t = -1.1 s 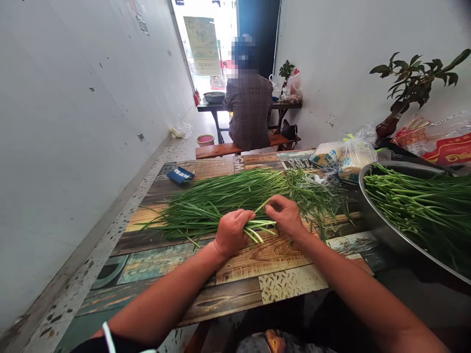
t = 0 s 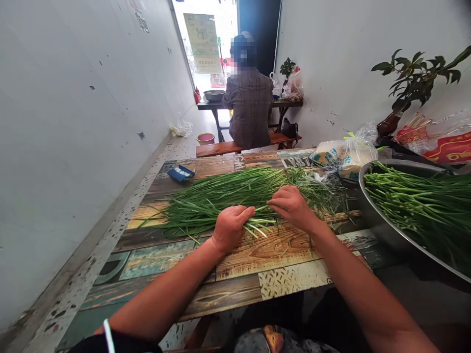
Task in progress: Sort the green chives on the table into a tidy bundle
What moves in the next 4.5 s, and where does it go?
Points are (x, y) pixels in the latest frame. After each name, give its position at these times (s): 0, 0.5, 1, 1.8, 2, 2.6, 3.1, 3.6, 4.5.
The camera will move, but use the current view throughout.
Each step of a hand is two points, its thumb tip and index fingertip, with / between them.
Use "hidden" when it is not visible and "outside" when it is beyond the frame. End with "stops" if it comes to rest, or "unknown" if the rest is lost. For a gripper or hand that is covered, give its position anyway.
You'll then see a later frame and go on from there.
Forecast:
left hand: (251, 217)/(255, 210) (248, 215)/(254, 208) (246, 215)/(255, 209) (247, 215)/(256, 211) (249, 216)/(256, 212) (242, 208)/(246, 203) (247, 210)/(248, 203) (253, 215)/(257, 211) (252, 215)/(256, 214)
right hand: (270, 205)/(268, 205) (269, 209)/(270, 213) (271, 211)/(271, 216) (297, 185)/(298, 186) (285, 191)/(284, 191) (288, 190)/(290, 192) (275, 202)/(275, 203) (264, 213)/(262, 211) (282, 192)/(296, 204)

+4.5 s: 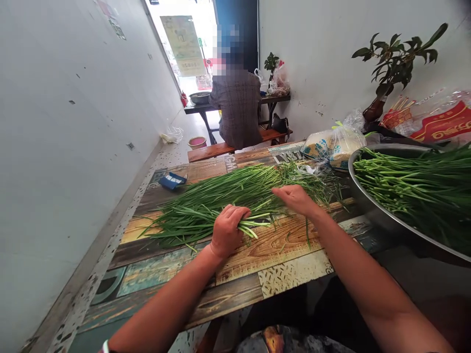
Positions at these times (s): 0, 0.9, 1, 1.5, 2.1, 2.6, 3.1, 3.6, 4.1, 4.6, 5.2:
left hand: (246, 215)/(251, 214) (240, 209)/(241, 209) (239, 209)/(240, 208) (247, 212)/(251, 206) (251, 214)/(252, 216) (248, 214)/(248, 213) (249, 214)/(250, 214) (249, 215)/(250, 215) (250, 216)/(251, 214) (249, 220)/(253, 214) (246, 218)/(250, 214)
right hand: (273, 188)/(290, 199) (277, 195)/(287, 201) (277, 207)/(281, 208) (265, 206)/(265, 206) (264, 210)/(261, 211) (276, 188)/(278, 189) (261, 205)/(255, 207) (271, 185)/(270, 192) (267, 196)/(275, 201) (265, 208)/(277, 211) (270, 204)/(269, 206)

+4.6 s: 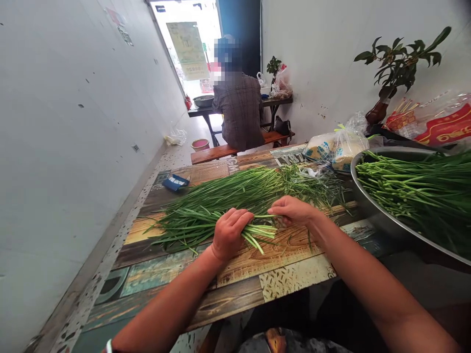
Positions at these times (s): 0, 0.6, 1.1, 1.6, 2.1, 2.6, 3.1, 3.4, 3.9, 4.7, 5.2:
left hand: (251, 222)/(255, 217) (247, 220)/(251, 216) (245, 219)/(251, 215) (247, 221)/(251, 217) (250, 223)/(256, 218) (243, 219)/(249, 213) (247, 221)/(254, 216) (258, 222)/(260, 214) (257, 225)/(259, 221) (251, 221)/(256, 214) (241, 213)/(243, 207)
right hand: (266, 210)/(279, 213) (271, 206)/(271, 208) (269, 212)/(274, 216) (287, 184)/(296, 191) (260, 213)/(271, 223) (279, 199)/(277, 203) (270, 215)/(272, 220) (268, 212)/(270, 216) (270, 215)/(272, 220) (283, 185)/(285, 189) (275, 209)/(278, 210)

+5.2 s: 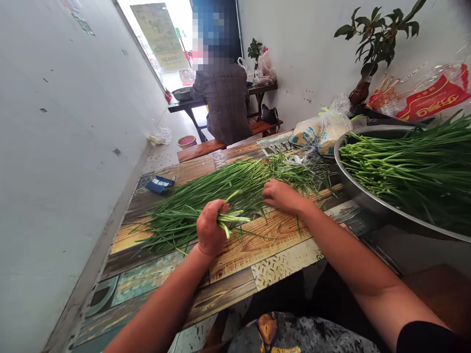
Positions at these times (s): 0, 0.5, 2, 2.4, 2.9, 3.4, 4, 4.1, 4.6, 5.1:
left hand: (226, 209)/(227, 202) (238, 214)/(239, 202) (237, 216)/(240, 210) (236, 217)/(241, 211) (235, 217)/(241, 212) (236, 217)/(241, 212) (231, 212)/(235, 206) (229, 210)/(233, 205) (232, 210)/(234, 203) (239, 214)/(244, 206)
right hand: (264, 200)/(266, 201) (254, 199)/(255, 199) (250, 206)/(248, 205) (250, 207)/(248, 204) (258, 184)/(252, 185) (251, 205)/(245, 200) (263, 183)/(267, 182) (262, 188)/(265, 188) (262, 191)/(262, 192) (251, 200)/(250, 203)

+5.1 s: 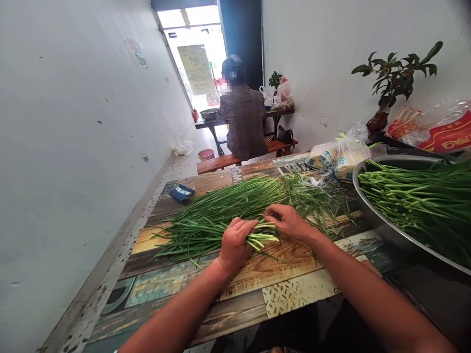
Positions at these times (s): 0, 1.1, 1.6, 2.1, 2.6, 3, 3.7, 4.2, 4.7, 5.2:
bunch of green chives: (226, 236) (224, 239) (223, 240) (224, 239) (224, 239) (223, 240) (225, 241) (220, 233) (216, 231) (228, 237)
left hand: (255, 231)/(260, 224) (254, 231)/(258, 229) (254, 231)/(257, 229) (258, 232)/(258, 229) (256, 232)/(258, 230) (257, 232)/(258, 230) (256, 233)/(258, 230) (248, 228)/(251, 224) (235, 219)/(235, 213) (258, 236)/(260, 229)
right hand: (267, 218)/(266, 221) (273, 218)/(273, 222) (287, 203)/(283, 199) (277, 206)/(281, 209) (261, 228)/(262, 232) (261, 217)/(267, 225) (276, 209)/(278, 205) (273, 203)/(283, 215) (273, 247)/(274, 248) (267, 226)/(267, 227)

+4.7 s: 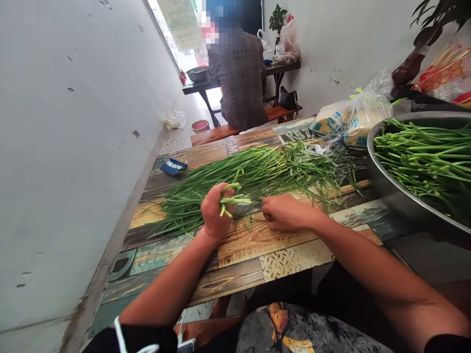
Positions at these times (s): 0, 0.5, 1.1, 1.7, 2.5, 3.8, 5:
bunch of green chives: (208, 206) (222, 212) (220, 214) (218, 213) (218, 211) (219, 207) (218, 205)
left hand: (229, 192)/(228, 187) (254, 209)/(257, 202) (253, 211)/(256, 204) (245, 207)/(253, 196) (242, 205)/(251, 197) (250, 198)/(252, 196) (247, 194)/(247, 195)
right hand: (271, 219)/(272, 220) (264, 199)/(265, 200) (266, 202)/(269, 205) (287, 170)/(289, 171) (287, 167)/(300, 175) (271, 176)/(268, 172) (267, 184)/(271, 193)

